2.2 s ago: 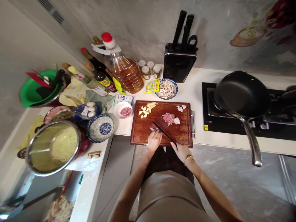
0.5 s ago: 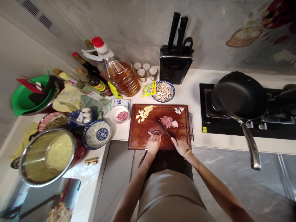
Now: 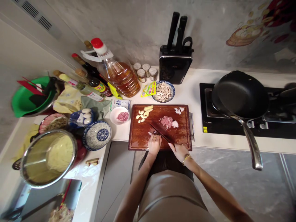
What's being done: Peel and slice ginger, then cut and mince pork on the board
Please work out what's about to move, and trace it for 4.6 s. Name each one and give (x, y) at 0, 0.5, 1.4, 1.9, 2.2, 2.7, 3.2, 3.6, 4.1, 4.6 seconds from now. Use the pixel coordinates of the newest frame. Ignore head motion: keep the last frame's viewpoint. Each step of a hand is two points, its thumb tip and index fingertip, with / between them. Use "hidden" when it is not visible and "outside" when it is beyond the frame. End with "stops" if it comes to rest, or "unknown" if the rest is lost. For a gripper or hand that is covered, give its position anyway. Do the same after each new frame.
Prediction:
black kitchen cleaver: (162, 133) (161, 129) (158, 129) (166, 132) (169, 131) (158, 128) (160, 130) (163, 133) (164, 134) (159, 134)
right hand: (169, 143)/(170, 143) (168, 137)/(169, 139) (165, 138)/(169, 140) (175, 141)/(177, 138) (178, 141)/(179, 140) (167, 139)/(170, 143) (168, 141)/(170, 141) (171, 143)/(173, 145) (170, 144)/(173, 146) (168, 146)/(172, 147)

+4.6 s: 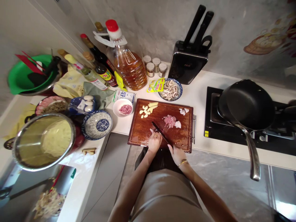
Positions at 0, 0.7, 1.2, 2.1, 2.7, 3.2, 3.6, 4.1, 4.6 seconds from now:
black kitchen cleaver: (161, 133) (165, 132) (172, 127) (164, 133) (157, 129) (157, 129) (158, 129) (164, 128) (157, 130)
right hand: (169, 146)/(172, 148) (172, 142)/(171, 145) (180, 131)/(178, 140) (171, 146)/(172, 144) (166, 142)/(169, 145) unknown

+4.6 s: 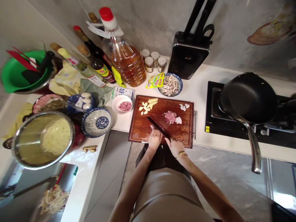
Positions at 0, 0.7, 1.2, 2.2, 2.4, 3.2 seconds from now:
black kitchen cleaver: (158, 126) (161, 124) (165, 124) (170, 127) (166, 128) (162, 133)
right hand: (167, 140)/(171, 142) (169, 134)/(170, 139) (175, 134)/(175, 139) (178, 140)/(175, 143) (173, 145)/(170, 150) (169, 148)/(170, 152)

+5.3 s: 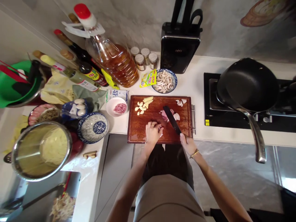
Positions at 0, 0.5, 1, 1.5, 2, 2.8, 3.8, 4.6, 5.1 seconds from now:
black kitchen cleaver: hidden (176, 118) (188, 113) (197, 111) (169, 124) (173, 130) (168, 125) (168, 126) (165, 127)
left hand: (162, 128)/(161, 125) (169, 111)/(168, 108) (172, 123)/(171, 122) (183, 103)/(184, 100) (157, 130)/(156, 132) (182, 105)/(182, 105) (163, 135)/(163, 128) (159, 135)/(159, 129) (160, 136)/(161, 130)

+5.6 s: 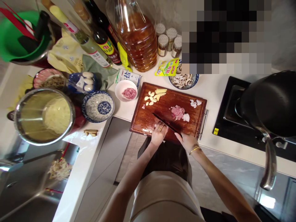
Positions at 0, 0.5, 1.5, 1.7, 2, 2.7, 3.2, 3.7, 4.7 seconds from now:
black kitchen cleaver: (165, 122) (167, 124) (168, 125) (168, 124) (164, 117) (176, 116) (177, 129) (190, 120) (179, 123)
piece of raw pork: (161, 125) (162, 125) (161, 127) (162, 126) (162, 125) (162, 125) (161, 125) (163, 126) (166, 121)
left hand: (167, 129)/(168, 126) (166, 130)/(167, 126) (167, 130)/(167, 128) (167, 130)/(167, 127) (167, 130)/(168, 127) (166, 131)/(167, 127) (166, 130)/(165, 127) (160, 129)/(166, 121) (167, 133)/(171, 128)
right hand: (176, 134)/(179, 135) (177, 135)/(181, 137) (177, 136)/(179, 137) (177, 135)/(177, 135) (172, 129)/(174, 134) (187, 130)/(185, 136) (185, 142)/(187, 145) (198, 130)/(195, 140) (188, 137)/(185, 142)

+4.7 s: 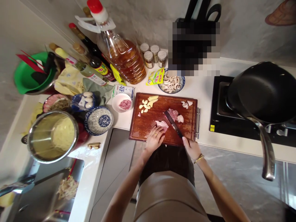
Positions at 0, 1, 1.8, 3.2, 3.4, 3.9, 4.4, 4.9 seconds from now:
black kitchen cleaver: (174, 125) (167, 125) (169, 127) (169, 120) (164, 125) (162, 124) (164, 123) (172, 118)
left hand: (164, 136)/(166, 131) (165, 128)/(167, 124) (165, 131)/(167, 125) (163, 130)/(164, 124) (163, 129)/(164, 125) (164, 128)/(164, 127) (164, 127)/(164, 125) (160, 130)/(162, 125)
right hand: (183, 137)/(182, 143) (176, 137)/(177, 138) (175, 137)/(176, 137) (177, 131)/(177, 137) (172, 138)/(175, 140) (170, 138)/(174, 140) (170, 135)/(174, 138) (182, 124)/(181, 133)

